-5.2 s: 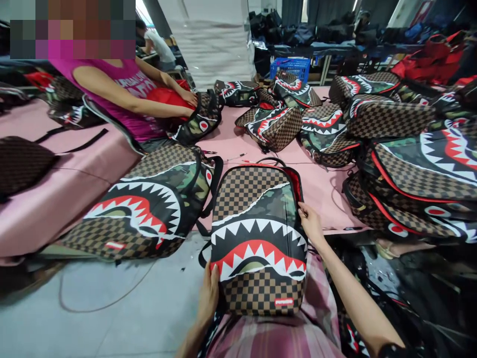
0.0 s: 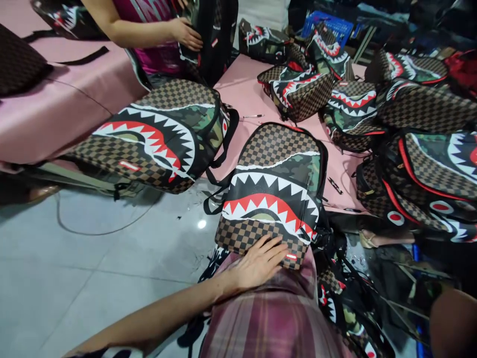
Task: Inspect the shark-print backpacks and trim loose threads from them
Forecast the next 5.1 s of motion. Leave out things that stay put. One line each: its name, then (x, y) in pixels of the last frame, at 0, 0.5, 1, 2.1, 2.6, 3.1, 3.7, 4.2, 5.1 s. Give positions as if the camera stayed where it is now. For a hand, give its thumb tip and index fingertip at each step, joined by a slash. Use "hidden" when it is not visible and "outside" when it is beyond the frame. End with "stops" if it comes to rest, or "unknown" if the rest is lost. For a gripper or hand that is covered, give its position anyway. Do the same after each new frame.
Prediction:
checkered shark-print backpack: (272, 197) (276, 194) (277, 198) (289, 194) (277, 205) (275, 205) (280, 205) (271, 206) (276, 200)
small black thread snips: (335, 185) (335, 185) (335, 185) (345, 186) (354, 221) (306, 241) (327, 195) (293, 185) (297, 184)
left hand: (281, 264)/(290, 250) (298, 263)/(307, 242) (234, 160)/(236, 152) (295, 133)/(292, 135) (245, 238)/(261, 231) unknown

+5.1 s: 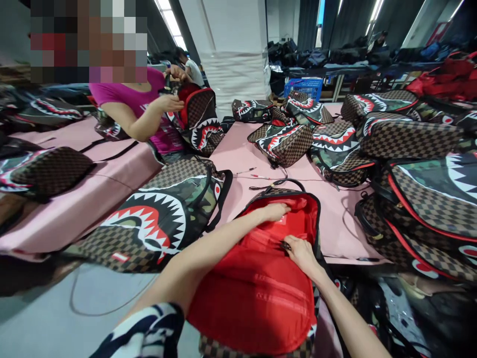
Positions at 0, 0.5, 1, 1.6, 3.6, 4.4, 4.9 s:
checkered shark-print backpack: (265, 271) (265, 269) (278, 263) (268, 260) (283, 259) (271, 267) (260, 278)
small black thread snips: (285, 246) (357, 275) (342, 258) (321, 300) hidden hidden hidden
right hand: (286, 245)/(281, 244) (346, 264)/(340, 263) (332, 254)/(327, 253) (320, 308)/(318, 295) unknown

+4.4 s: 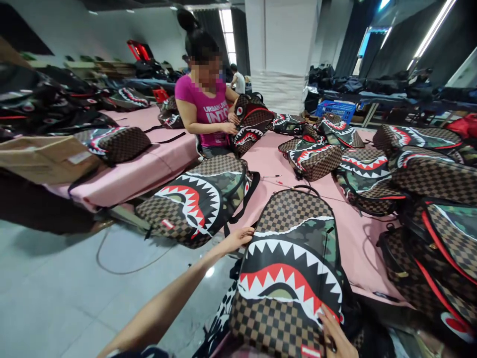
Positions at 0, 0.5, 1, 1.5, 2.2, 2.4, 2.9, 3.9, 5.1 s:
checkered shark-print backpack: (289, 273) (282, 279) (281, 276) (286, 276) (290, 268) (290, 267) (290, 268) (291, 290) (282, 285)
small black thread snips: hidden hidden hidden hidden hidden hidden hidden (398, 326) outside
left hand: (256, 239)/(257, 234) (247, 249)/(248, 245) (254, 215)/(256, 216) (258, 216)/(257, 224) (253, 246)/(250, 248) (254, 247)/(250, 249) (254, 246)/(250, 248) (315, 246)/(318, 244) (267, 327)/outside
right hand: (329, 334)/(320, 314) (244, 336)/(230, 328) (244, 335)/(234, 331) (266, 338)/(257, 322) outside/(345, 350) (346, 336)/(343, 328) outside (365, 299)/(356, 281) outside

